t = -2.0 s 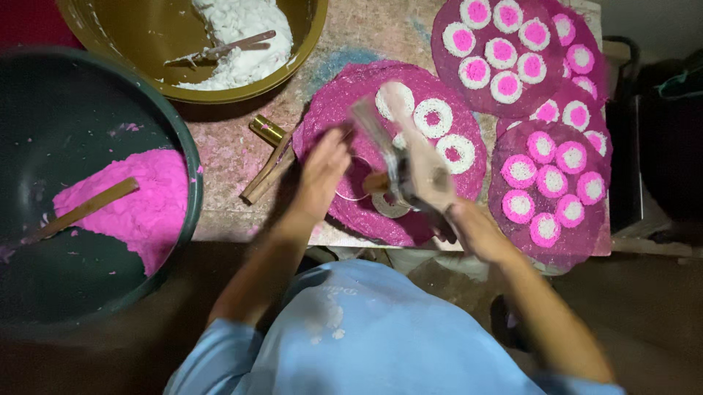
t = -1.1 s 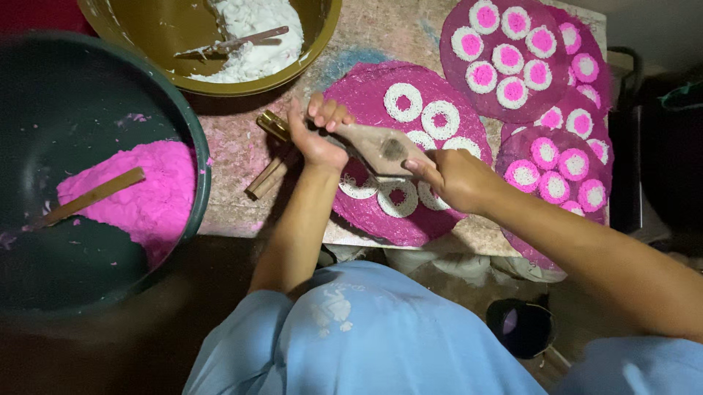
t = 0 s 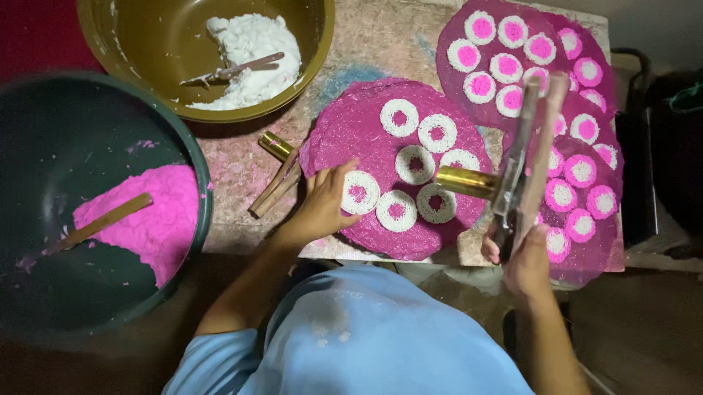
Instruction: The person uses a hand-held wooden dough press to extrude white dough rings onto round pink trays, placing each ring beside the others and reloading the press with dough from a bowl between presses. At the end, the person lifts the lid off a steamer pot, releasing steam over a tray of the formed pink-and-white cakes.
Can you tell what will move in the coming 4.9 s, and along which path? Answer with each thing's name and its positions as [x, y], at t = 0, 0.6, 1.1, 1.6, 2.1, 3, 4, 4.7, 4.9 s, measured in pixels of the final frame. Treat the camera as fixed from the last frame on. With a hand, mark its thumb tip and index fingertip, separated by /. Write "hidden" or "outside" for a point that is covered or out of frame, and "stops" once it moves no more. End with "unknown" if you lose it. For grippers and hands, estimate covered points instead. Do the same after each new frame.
dark wooden dough press with brass barrel and white residue: [518, 181] [527, 198] [301, 263] [204, 214] [204, 74] [179, 65] [171, 39] [188, 46] [216, 49]
thin plastic guide ring: [358, 192] [369, 152] [372, 146] stops
thin wooden spatula with white residue: [236, 69] [236, 69] [236, 69] [236, 69] hidden hidden [234, 1] [210, 3] [211, 28]
left hand: [361, 220]/[354, 159] [365, 177]/[363, 107] [397, 270]/[418, 252] [171, 211]/[196, 185] [212, 108]/[222, 118] [201, 59]/[190, 53] [191, 32]/outside [209, 47]/[201, 22] [232, 70]/[222, 15]
right hand: [552, 226]/[495, 229] [529, 251]/[490, 247] [377, 278]/[397, 217] [340, 280]/[364, 247] [264, 24]/outside [280, 78]/[273, 75] [283, 18]/[260, 13] [289, 11]/[280, 3] [248, 45]/[224, 33]

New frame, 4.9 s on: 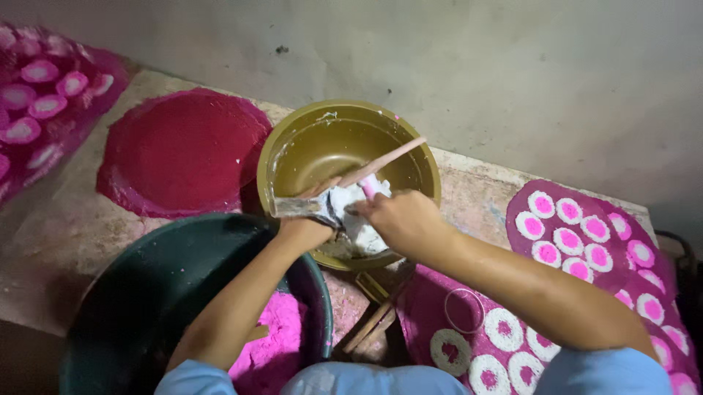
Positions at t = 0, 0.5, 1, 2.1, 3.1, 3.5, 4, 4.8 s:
dark wooden dough press with brass barrel and white residue: [330, 200] [327, 197] [313, 188] [300, 175] [274, 133] [398, 253] [429, 389] [561, 337]
thin wooden spatula with white residue: [360, 208] [354, 203] [378, 194] [358, 184] [354, 221] [376, 225] stops
round pink mesh tray with dough rings: [487, 324] [487, 324] [487, 324] [487, 324] [487, 324] [487, 324] [487, 324] [464, 322]
left hand: [338, 217]/[342, 177] [335, 221]/[336, 160] [332, 195]/[334, 168] [327, 182]/[315, 156] [306, 150]/[290, 135] [386, 290]/[404, 270] [414, 384]/[403, 348] [417, 283]/[408, 250]
right hand: [376, 216]/[356, 203] [378, 213]/[373, 201] [430, 208]/[419, 195] [401, 208]/[393, 188] [385, 244]/[371, 223] [479, 238]/[451, 179] outside outside/[539, 370]

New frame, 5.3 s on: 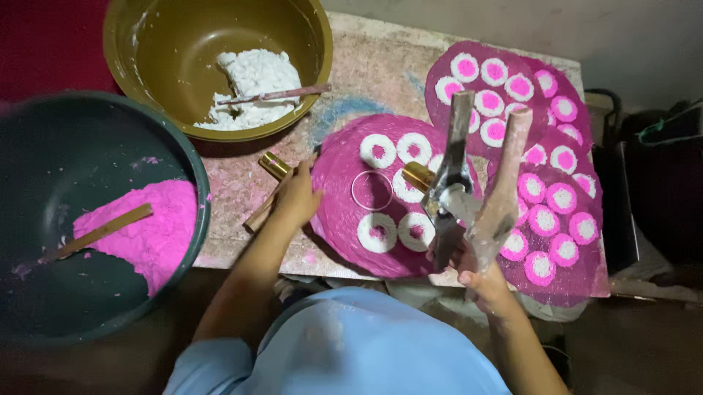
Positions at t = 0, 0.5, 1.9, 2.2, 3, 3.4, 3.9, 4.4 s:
dark wooden dough press with brass barrel and white residue: [467, 200] [403, 215] [380, 172] [377, 189] [500, 218] [507, 211] [438, 79] [372, 64]
thin plastic guide ring: [371, 190] [371, 190] [371, 190] [371, 190] [369, 205] [345, 241] [288, 253] [290, 237]
left hand: [325, 189]/[311, 156] [310, 176]/[332, 152] [303, 108]/[318, 115] [304, 135]/[317, 138] [357, 231]/[386, 172] [338, 274]/[347, 206] [298, 279]/[288, 220] [298, 242]/[280, 210]
right hand: [465, 281]/[445, 234] [458, 259]/[407, 250] [404, 195]/[412, 211] [408, 209]/[420, 238] [534, 270]/[481, 243] [538, 266]/[497, 256] [439, 111]/[437, 121] [358, 87]/[396, 64]

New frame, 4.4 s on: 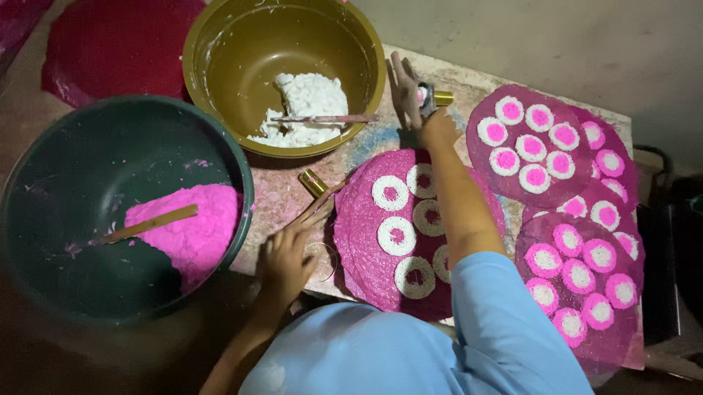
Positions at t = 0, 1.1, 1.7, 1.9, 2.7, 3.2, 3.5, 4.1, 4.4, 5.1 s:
light wooden dough press with brass barrel and pink residue: [321, 197] [327, 191] [215, 269] [193, 329] [174, 245] [133, 224] [122, 226] [103, 235] [94, 259] [91, 251]
flat brown wooden spatula: [151, 224] [151, 224] [151, 224] [151, 224] [151, 224] [151, 224] [151, 224] [151, 224] [180, 216] [231, 217]
left hand: [319, 259]/[308, 225] [330, 267]/[308, 224] [203, 250]/[175, 226] [228, 313]/[234, 287] [147, 289]/[185, 255] [164, 246]/[154, 232] [157, 235]/[143, 221] [138, 230]/[124, 225] [133, 242]/[113, 236] [127, 233]/[75, 235]
right hand: [400, 117]/[440, 101] [324, 257]/[324, 215] [271, 272]/[247, 241] [231, 307]/[200, 270] [255, 161]/[231, 155] [178, 222]/[148, 186] [179, 196]/[159, 179] [206, 190]/[170, 179] [217, 203]/[203, 191] [251, 216]/[253, 213]

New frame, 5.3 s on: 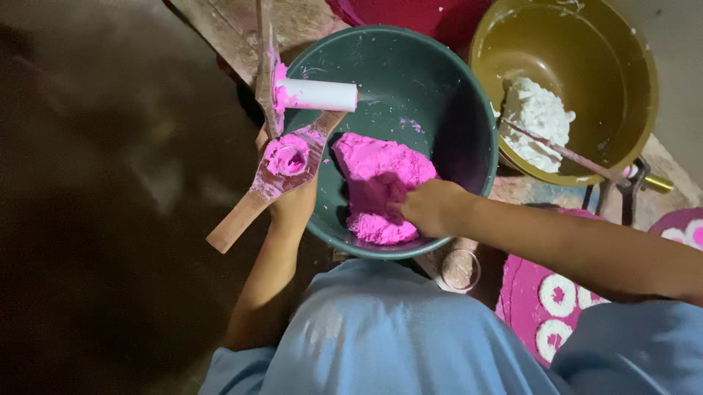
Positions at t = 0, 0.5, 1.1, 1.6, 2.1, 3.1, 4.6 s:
light wooden dough press with brass barrel and pink residue: [285, 143] [324, 156] [339, 157] [353, 163] [353, 158] [329, 115] [597, 352]
flat brown wooden spatula: [398, 204] [462, 217] [427, 189] [399, 190] [393, 181] [386, 168] [363, 190]
left hand: [319, 146]/[286, 121] [352, 166]/[328, 124] [356, 184]/[358, 157] [366, 181]/[374, 148] [372, 177]/[373, 136] [349, 119]/[332, 83] [601, 380]/[657, 347]
right hand: [417, 217]/[396, 211] [482, 221]/[449, 207] [477, 221]/[466, 197] [411, 201]/[404, 182] [387, 191]/[389, 174] [391, 180]/[383, 146] outside/[575, 377]

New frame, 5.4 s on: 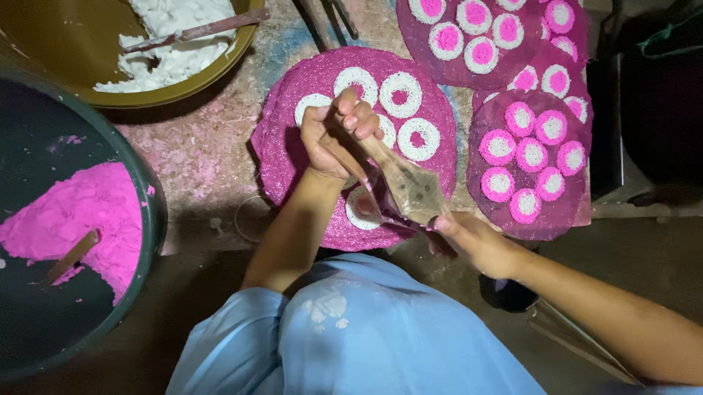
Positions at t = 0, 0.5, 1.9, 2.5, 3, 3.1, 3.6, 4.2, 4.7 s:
light wooden dough press with brass barrel and pink residue: [404, 189] [401, 163] [445, 141] [384, 155] [373, 147] [365, 139] [365, 100] [372, 108] [396, 113]
round pink mesh tray with dough rings: [355, 148] [355, 148] [374, 155] stops
left hand: [326, 113]/[341, 116] [304, 76]/[323, 77] [300, 154]/[281, 123] [267, 74]/[302, 88] [275, 81]/[295, 93] [268, 67]/[292, 79] [258, 14]/[285, 35] [266, 11]/[296, 29] [315, 26]/[337, 49]
right hand: [444, 219]/[439, 246] [449, 191]/[425, 212] [486, 197]/[420, 178] [425, 165]/[423, 205] [408, 163]/[416, 191] [401, 157]/[409, 183] [395, 120]/[403, 148] [414, 125]/[407, 161] [424, 132]/[427, 154]

